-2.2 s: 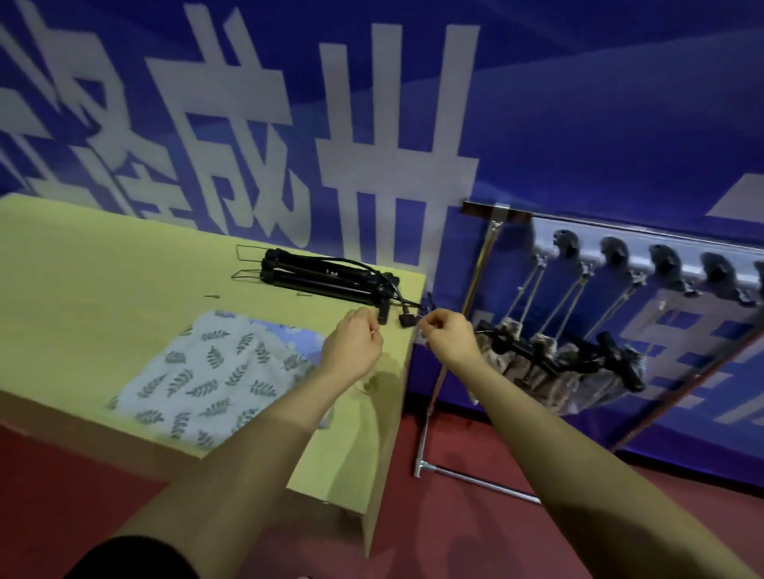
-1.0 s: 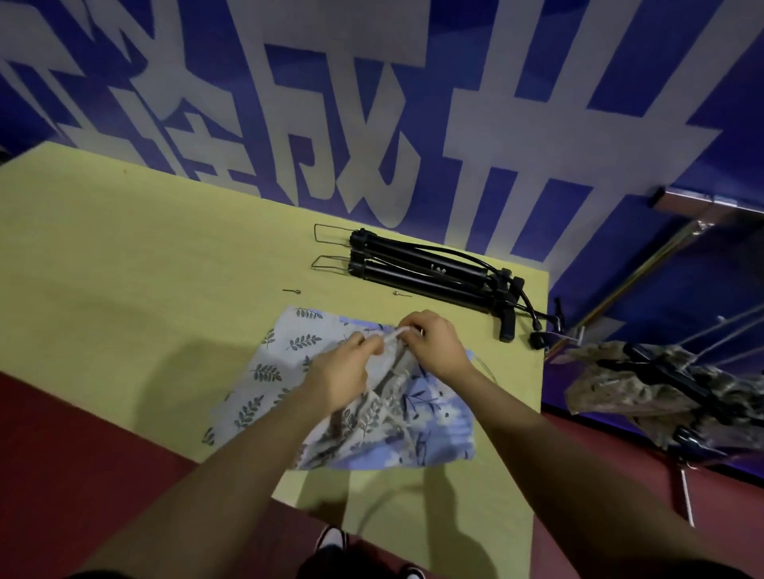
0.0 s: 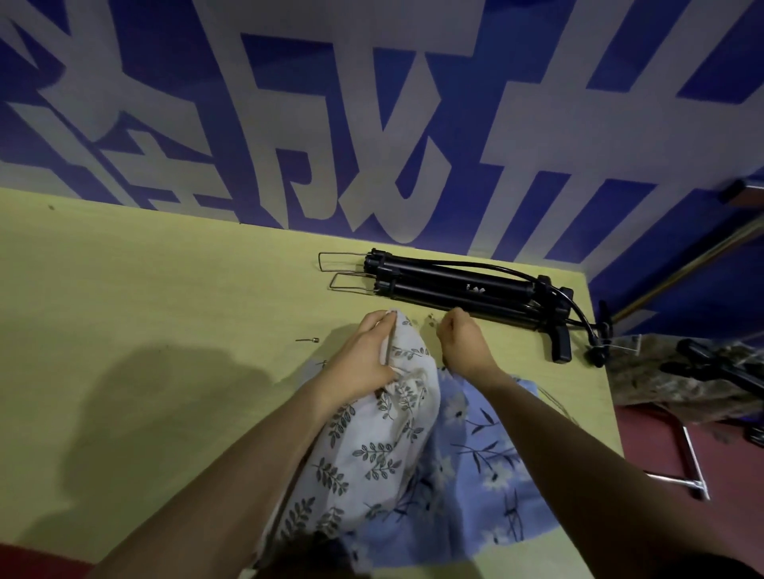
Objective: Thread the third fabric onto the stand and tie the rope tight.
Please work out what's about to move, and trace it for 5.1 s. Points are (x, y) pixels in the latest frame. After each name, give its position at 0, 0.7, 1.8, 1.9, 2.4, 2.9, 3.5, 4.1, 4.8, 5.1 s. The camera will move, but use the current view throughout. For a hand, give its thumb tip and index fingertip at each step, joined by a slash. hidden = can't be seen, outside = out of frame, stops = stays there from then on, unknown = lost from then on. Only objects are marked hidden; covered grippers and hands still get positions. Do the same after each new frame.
white leaf-print drawstring bag: (364, 442) (368, 559) (356, 435) (359, 414) (376, 362) (376, 387) (374, 479) (355, 536) (336, 570) outside
black hand pump with hose: (463, 277) (463, 277) (463, 277) (463, 277) (469, 271) (486, 253) (521, 270) (487, 317) (521, 261) (550, 204)
left hand: (396, 369)/(391, 306) (379, 387)/(403, 307) (373, 310)/(370, 252) (373, 303)/(368, 254) (372, 291)/(374, 254) (377, 290)/(381, 248) (395, 331)/(371, 245) (346, 334)/(331, 260) (351, 323)/(334, 226) (427, 291)/(411, 242)
right hand: (442, 324)/(443, 331) (402, 363)/(403, 355) (426, 278)/(421, 298) (439, 260)/(430, 265) (453, 281)/(457, 261) (462, 267)/(469, 236) (493, 299)/(499, 252) (466, 332)/(463, 293) (486, 279)/(468, 243) (478, 254)/(458, 227)

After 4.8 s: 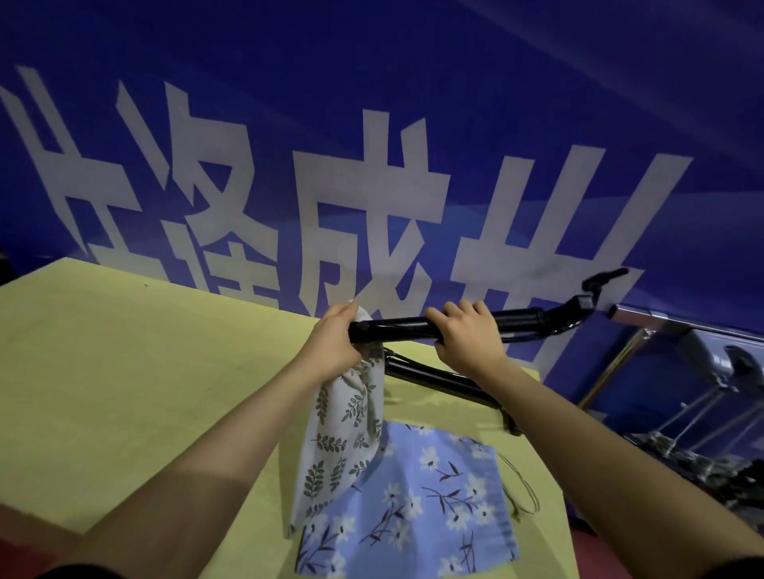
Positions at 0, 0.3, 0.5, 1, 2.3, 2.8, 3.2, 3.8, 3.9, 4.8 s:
white leaf-print drawstring bag: (341, 430) (343, 413) (346, 393) (345, 407) (346, 418) (348, 416) (362, 421) (367, 430) (366, 429) (366, 377)
black hand pump with hose: (460, 326) (463, 289) (451, 267) (378, 238) (349, 274) (346, 293) (363, 313) (377, 322) (379, 322) (386, 305)
left hand: (358, 349)/(355, 296) (402, 331)/(396, 307) (401, 317)/(395, 303) (374, 313)/(361, 289) (370, 313)/(348, 293) (359, 324)/(342, 297) (374, 338)/(360, 310) (386, 341)/(372, 316) (391, 340)/(374, 312) (379, 292)/(383, 284)
right hand: (441, 338)/(431, 316) (432, 317)/(421, 300) (433, 296)/(409, 273) (368, 327)/(385, 338) (381, 363)/(366, 347) (380, 369)/(390, 368) (409, 352)/(407, 360) (376, 313)/(374, 308) (379, 311)/(379, 306) (418, 222)/(421, 234)

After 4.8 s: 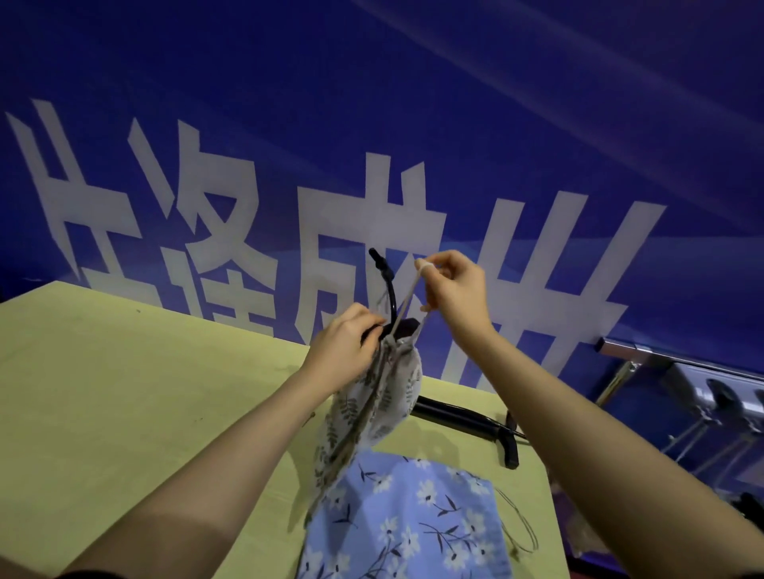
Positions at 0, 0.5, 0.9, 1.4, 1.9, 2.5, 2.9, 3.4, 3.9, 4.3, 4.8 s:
white leaf-print drawstring bag: (368, 408) (349, 424) (335, 432) (328, 435) (322, 442) (426, 476) outside outside outside outside outside
black hand pump with hose: (388, 337) (387, 333) (378, 326) (375, 326) (342, 306) (389, 344) outside outside outside outside outside
left hand: (381, 323)/(384, 316) (414, 328)/(381, 317) (396, 325)/(366, 309) (392, 322)/(364, 307) (368, 317)/(373, 287) (447, 276)/(398, 316) (705, 307)/(660, 303) outside outside outside outside
right hand: (420, 258)/(422, 270) (415, 203)/(421, 234) (396, 202)/(426, 227) (413, 182)/(425, 222) (425, 195)/(413, 223) (510, 183)/(504, 179) outside outside outside outside outside

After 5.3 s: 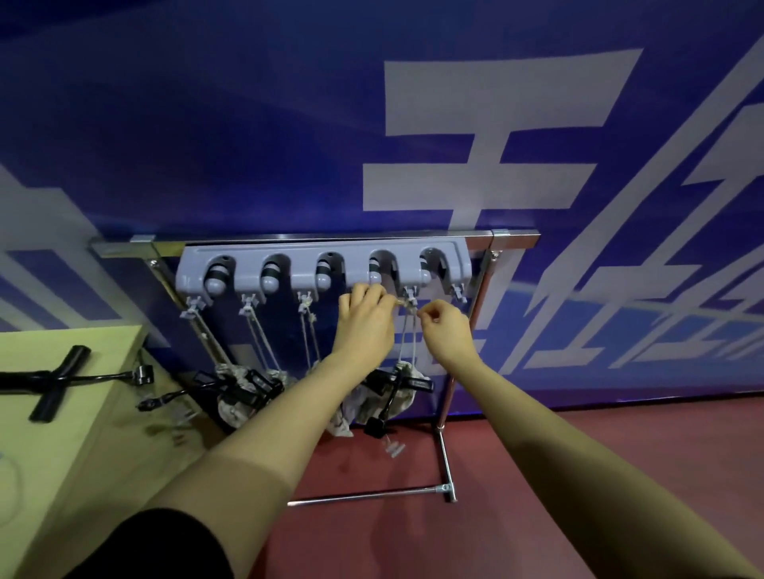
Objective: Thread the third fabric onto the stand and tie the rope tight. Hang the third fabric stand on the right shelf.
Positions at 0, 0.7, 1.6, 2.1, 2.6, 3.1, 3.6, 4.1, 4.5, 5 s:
white leaf-print drawstring bag: (388, 404) (309, 487) hidden hidden hidden hidden hidden hidden hidden hidden
black hand pump with hose: (396, 386) (321, 465) hidden hidden hidden hidden hidden hidden hidden hidden
left hand: (388, 311)/(397, 295) (86, 446)/(106, 434) outside outside outside outside outside outside outside outside
right hand: (427, 312)/(419, 322) (187, 421)/(175, 426) outside outside outside outside outside outside outside outside

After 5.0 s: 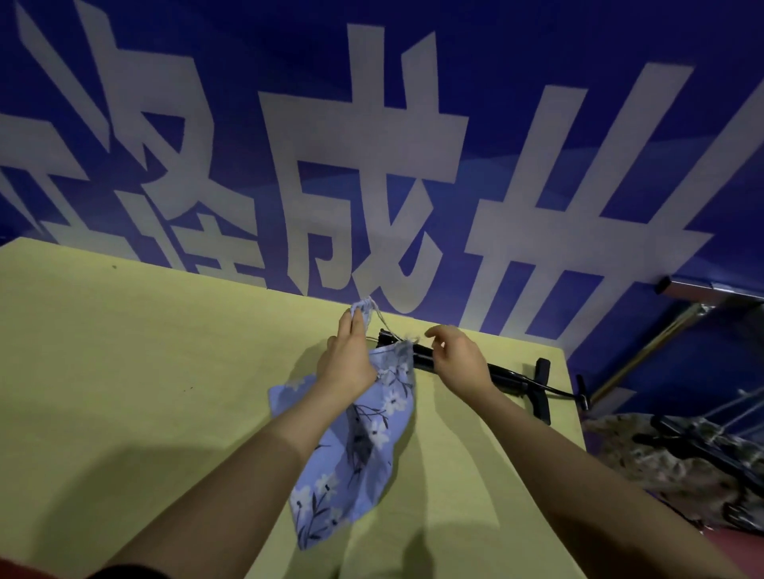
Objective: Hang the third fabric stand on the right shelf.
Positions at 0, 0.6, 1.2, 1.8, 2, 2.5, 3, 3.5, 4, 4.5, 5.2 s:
blue floral drawstring bag: (352, 442) (358, 425) (356, 434) (345, 453) (340, 465) (356, 445) (348, 441) (362, 439) (378, 438) (431, 418) (380, 358)
black hand pump with hose: (477, 371) (468, 364) (490, 336) (462, 380) (463, 362) (441, 292) (367, 271) (358, 312) (361, 349) (399, 343) (378, 271)
left hand: (366, 367)/(356, 307) (372, 355)/(367, 304) (376, 375)/(361, 310) (359, 389)/(345, 322) (372, 397)/(371, 328) (393, 347)/(379, 333) (359, 354)/(347, 333) (376, 334)/(352, 327) (365, 305)/(314, 275) (391, 275)/(389, 247) (382, 236)/(377, 206)
right hand: (436, 343)/(426, 332) (458, 366)/(459, 349) (475, 346)/(484, 327) (448, 386)/(436, 365) (446, 366)/(425, 343) (427, 344)/(419, 315) (394, 366)/(399, 370) (421, 290)/(412, 259) (405, 264)/(397, 271) (420, 259)/(420, 249) (444, 108)/(430, 180)

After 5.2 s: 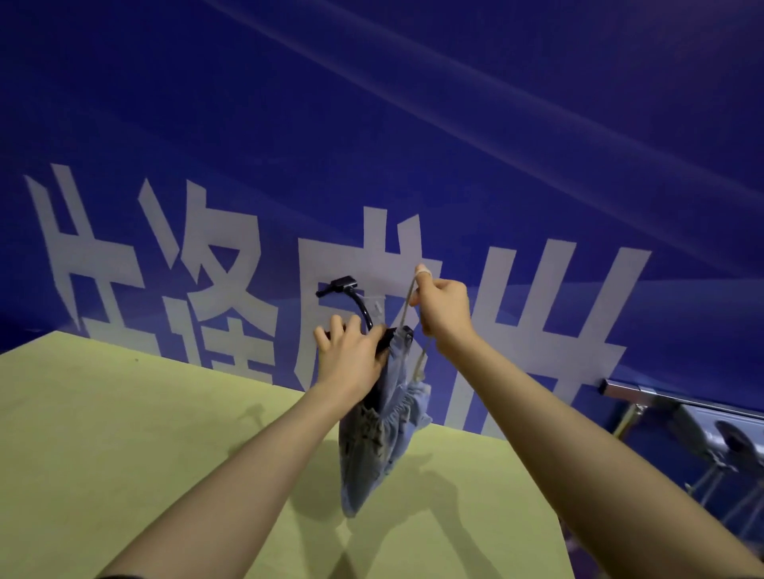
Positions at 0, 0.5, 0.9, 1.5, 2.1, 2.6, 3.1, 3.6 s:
blue floral drawstring bag: (380, 430) (360, 444) (361, 453) (377, 496) (564, 570) outside outside outside
black hand pump with hose: (380, 364) (366, 367) (365, 366) (371, 395) (547, 455) outside outside outside
left hand: (383, 339)/(380, 318) (365, 385)/(380, 353) (414, 363)/(376, 357) (410, 387)/(381, 378) (557, 395)/(528, 390) outside outside outside
right hand: (423, 265)/(416, 305) (406, 276)/(423, 299) (409, 259)/(424, 295) (449, 287)/(459, 323) (653, 331)/(689, 392) outside outside outside

